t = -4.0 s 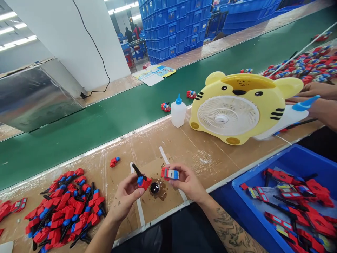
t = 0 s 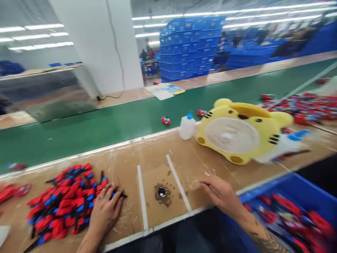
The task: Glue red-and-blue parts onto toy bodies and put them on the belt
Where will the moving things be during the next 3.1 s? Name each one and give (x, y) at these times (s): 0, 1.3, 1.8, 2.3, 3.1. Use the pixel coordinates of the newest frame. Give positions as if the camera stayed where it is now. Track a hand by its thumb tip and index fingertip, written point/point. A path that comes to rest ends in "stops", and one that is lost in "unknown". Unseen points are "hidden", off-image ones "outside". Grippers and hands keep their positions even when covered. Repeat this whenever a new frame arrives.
red toy body: (17, 167) (17, 167) (14, 168) (130, 148) (184, 176)
right hand: (204, 185)/(200, 185) (51, 172)/(53, 171) (16, 173)/(13, 171) (129, 140)/(125, 143) (183, 182)/(183, 170)

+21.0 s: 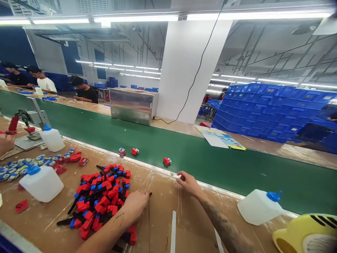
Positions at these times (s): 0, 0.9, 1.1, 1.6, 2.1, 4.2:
red toy body: (167, 162) (210, 211) (226, 234) outside outside (197, 169)
red-and-blue part with black antenna: (148, 195) (186, 238) (198, 250) outside outside (196, 164)
red toy body: (135, 151) (135, 151) (135, 151) (135, 151) (135, 151) (165, 164)
left hand: (139, 207)/(147, 199) (187, 251)/(183, 230) outside/(192, 238) outside outside (186, 183)/(185, 177)
right hand: (178, 179)/(177, 177) (204, 218)/(205, 200) (220, 235)/(220, 226) outside outside (173, 160)/(173, 155)

